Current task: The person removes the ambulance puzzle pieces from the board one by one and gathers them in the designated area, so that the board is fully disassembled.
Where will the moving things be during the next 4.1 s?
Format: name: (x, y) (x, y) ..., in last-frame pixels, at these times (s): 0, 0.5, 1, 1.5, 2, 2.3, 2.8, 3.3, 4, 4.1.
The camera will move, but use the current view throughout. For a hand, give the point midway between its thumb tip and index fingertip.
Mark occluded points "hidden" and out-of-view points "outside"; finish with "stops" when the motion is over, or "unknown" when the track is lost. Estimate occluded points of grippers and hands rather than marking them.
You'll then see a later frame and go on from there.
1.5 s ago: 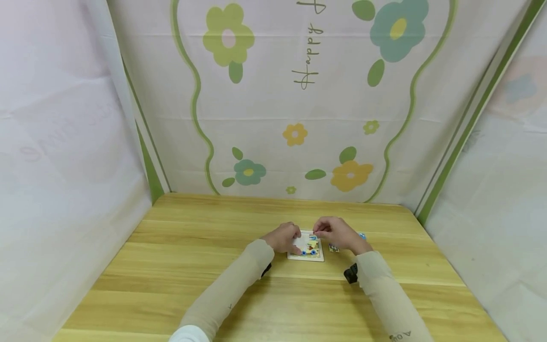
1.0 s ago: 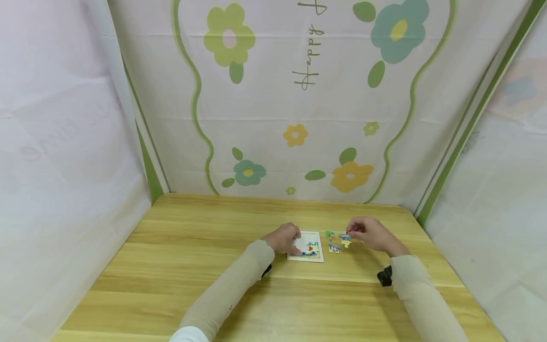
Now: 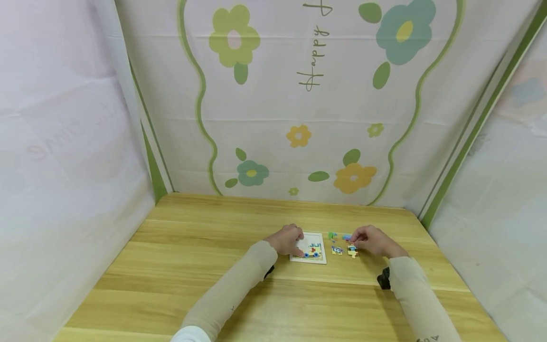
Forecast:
right hand: (355, 246) (354, 247) (349, 243) (324, 246) (319, 251) (319, 251) (319, 250) (320, 247) (322, 243) (324, 242)

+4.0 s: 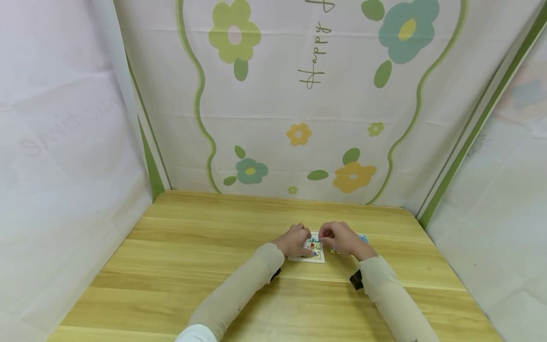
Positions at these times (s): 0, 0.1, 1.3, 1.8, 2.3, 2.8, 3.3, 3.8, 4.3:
ambulance puzzle piece with red mark: (315, 243) (316, 242) (368, 249) stops
left hand: (314, 249) (314, 249) (314, 249) (313, 249) (314, 248) (300, 248) (294, 251) stops
right hand: (322, 242) (323, 241) (375, 248) (373, 250) (367, 244) (325, 242) (299, 248) stops

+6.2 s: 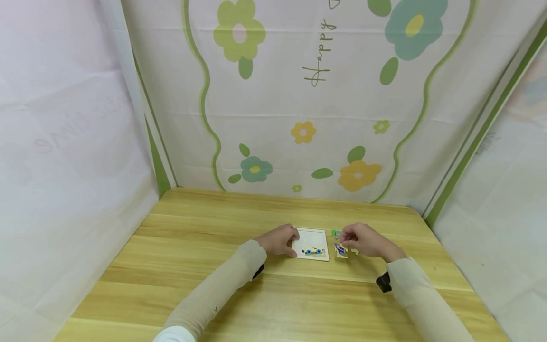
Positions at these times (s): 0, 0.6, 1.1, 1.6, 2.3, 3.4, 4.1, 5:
puzzle piece with dark blue patch: (341, 251) (344, 260) stops
yellow puzzle piece with blue wheel: (309, 252) (309, 252) (309, 252) (309, 252) (309, 252) (310, 251) (310, 250) (328, 250)
left hand: (298, 251) (298, 250) (298, 251) (299, 251) (298, 250) (310, 254) stops
right hand: (344, 247) (345, 255) (344, 256) (332, 248) (314, 254) (315, 255) (314, 251) (334, 247)

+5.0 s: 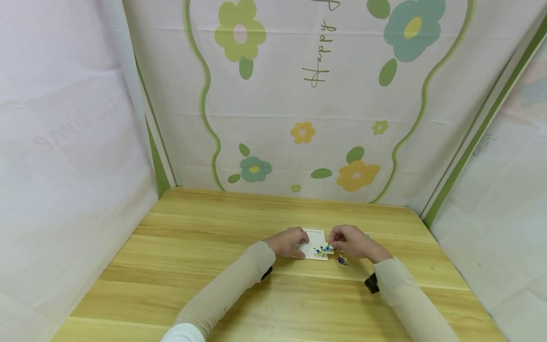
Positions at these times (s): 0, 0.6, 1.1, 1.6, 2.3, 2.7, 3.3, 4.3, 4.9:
yellow puzzle piece with blue wheel: (327, 249) (354, 253) (358, 260) stops
corner puzzle piece with blue wheel: (318, 252) (318, 252) (318, 252) (318, 252) (318, 252) (318, 252) (319, 252) (320, 251) (342, 248)
right hand: (332, 246) (360, 253) (363, 260) (362, 260) (338, 249) (322, 246) (319, 251) (322, 246) (347, 243)

